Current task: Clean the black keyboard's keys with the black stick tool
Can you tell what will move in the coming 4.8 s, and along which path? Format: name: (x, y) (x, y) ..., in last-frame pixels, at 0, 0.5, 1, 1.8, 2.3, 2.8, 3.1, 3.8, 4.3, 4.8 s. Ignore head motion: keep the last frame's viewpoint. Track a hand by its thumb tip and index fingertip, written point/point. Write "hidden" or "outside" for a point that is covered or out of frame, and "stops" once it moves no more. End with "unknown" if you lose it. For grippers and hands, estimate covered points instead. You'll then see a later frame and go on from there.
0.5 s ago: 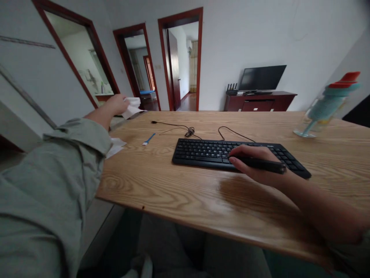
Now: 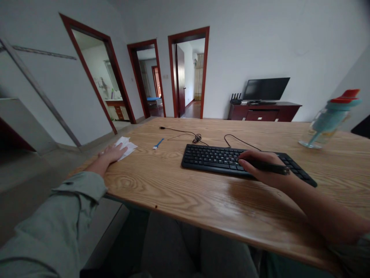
black stick tool: (268, 166) (264, 166) (265, 159) (256, 155) (255, 154) (249, 153) (248, 152) (253, 159) (254, 161) (255, 155)
small blue brush: (158, 144) (158, 144) (165, 138) (166, 142) stops
left hand: (129, 147)/(125, 144) (148, 140)/(145, 138) (165, 145)/(164, 144) (224, 165)/(227, 163) (223, 165)/(225, 165) (221, 165)/(222, 166) (220, 166)/(222, 167) (225, 167)/(225, 169) (224, 167)/(226, 164) (229, 167)/(232, 161)
right hand: (240, 163)/(239, 162) (239, 163)/(238, 162) (242, 156)/(241, 155) (235, 157)/(235, 161) (234, 157)/(233, 158) (229, 154)/(228, 154) (227, 154)/(227, 155) (232, 164)/(232, 166) (235, 167)/(231, 165) (238, 164)/(232, 160)

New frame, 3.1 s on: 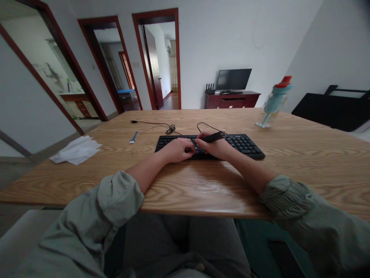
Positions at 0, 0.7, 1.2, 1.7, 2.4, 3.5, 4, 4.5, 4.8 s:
black stick tool: (213, 137) (217, 143) (218, 144) (219, 139) (211, 135) (202, 134) (205, 134) (211, 134) (212, 134)
left hand: (191, 154)/(193, 155) (196, 154)/(196, 157) (194, 155)/(196, 152) (199, 154)/(202, 148) (199, 152)/(199, 150) (198, 145)/(198, 142) (193, 152)/(194, 148) (191, 146)/(193, 143) (191, 142)/(193, 139)
right hand: (196, 142)/(196, 143) (200, 151)/(201, 152) (202, 153)/(200, 151) (206, 150)/(202, 147) (202, 152)/(199, 147) (199, 150)/(198, 149) (199, 150)/(196, 147) (199, 149)/(196, 144) (199, 148)/(196, 143)

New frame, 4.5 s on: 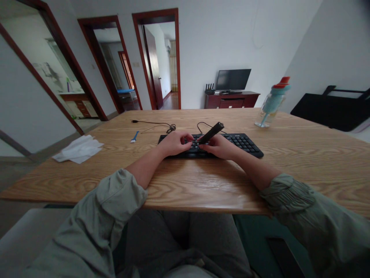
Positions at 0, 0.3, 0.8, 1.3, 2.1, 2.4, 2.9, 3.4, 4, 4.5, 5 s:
black stick tool: (211, 133) (212, 133) (212, 127) (211, 124) (218, 129) (218, 128) (219, 134) (221, 134) (221, 134) (219, 133) (218, 132)
left hand: (191, 145)/(193, 142) (191, 141)/(193, 138) (196, 146)/(199, 142) (196, 146)/(200, 141) (194, 144)/(198, 142) (195, 146)/(199, 144) (191, 144)/(196, 143) (192, 143)/(196, 142) (197, 150)/(199, 143) (196, 152)/(200, 143) (193, 149)/(195, 143)
right hand: (199, 148)/(196, 143) (199, 147)/(196, 143) (200, 143)/(199, 141) (200, 140)/(199, 139) (202, 141)/(200, 135) (201, 141)/(201, 135) (201, 141)/(204, 145) (206, 134)/(202, 133) (203, 137)/(203, 142) (203, 133)/(207, 143) (203, 132)/(208, 144)

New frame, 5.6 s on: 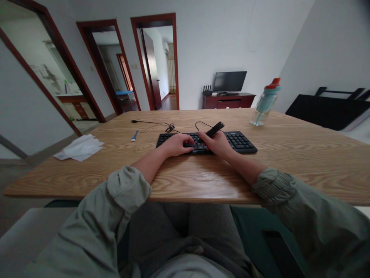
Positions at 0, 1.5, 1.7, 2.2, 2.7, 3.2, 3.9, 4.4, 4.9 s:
black stick tool: (213, 130) (211, 131) (211, 133) (216, 139) (215, 137) (216, 134) (197, 129) (205, 131) (205, 129)
left hand: (193, 150)/(194, 145) (193, 149)/(195, 149) (192, 150)/(194, 151) (196, 149)/(195, 151) (196, 151)/(195, 147) (202, 148)/(200, 141) (198, 142)/(200, 133) (199, 142)/(207, 133) (202, 140)/(206, 136)
right hand: (199, 134)/(203, 142) (196, 137)/(202, 144) (196, 140)/(199, 144) (199, 147)/(200, 145) (201, 148)/(199, 145) (202, 145)/(201, 142) (203, 139)/(201, 140) (207, 133)/(207, 139) (215, 123)/(208, 136)

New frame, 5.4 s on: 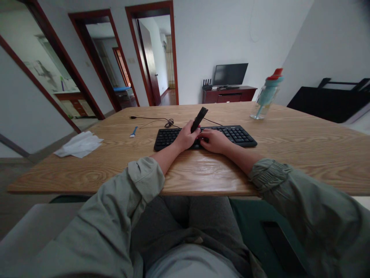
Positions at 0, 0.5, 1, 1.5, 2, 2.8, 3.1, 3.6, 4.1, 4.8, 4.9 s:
black stick tool: (198, 120) (200, 120) (201, 123) (201, 125) (191, 126) (184, 125) (186, 125) stops
left hand: (200, 130)/(200, 128) (201, 130)/(200, 129) (200, 132)/(201, 131) (200, 133)/(203, 132) (194, 135)/(198, 133) (179, 140)/(180, 133) (176, 146)/(178, 144) (176, 143)/(178, 143) stops
right hand: (202, 141)/(198, 140) (200, 143)/(196, 140) (200, 143)/(196, 141) (200, 141)/(195, 141) (201, 139)/(198, 136) (181, 129)/(180, 127) (184, 131)/(182, 127) stops

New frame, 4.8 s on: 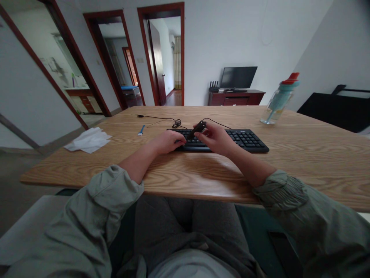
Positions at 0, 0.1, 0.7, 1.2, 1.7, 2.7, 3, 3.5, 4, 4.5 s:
black stick tool: (198, 129) (197, 129) (199, 144) (197, 133) (198, 149) (188, 134) (188, 140) (183, 151) (178, 153) (179, 152)
left hand: (183, 144)/(185, 145) (184, 144)/(185, 145) (185, 146)/(183, 150) (184, 145)/(186, 147) (183, 147)/(183, 149) (181, 143)/(182, 143) (173, 133)/(175, 128) (177, 131)/(177, 130) stops
right hand: (195, 136)/(192, 131) (196, 134)/(193, 129) (197, 149)/(193, 144) (195, 140)/(191, 134) (195, 154)/(190, 147) (183, 139)/(183, 136) (190, 142)/(185, 139) (188, 143)/(187, 145) (184, 145)/(181, 144) (184, 144)/(184, 144)

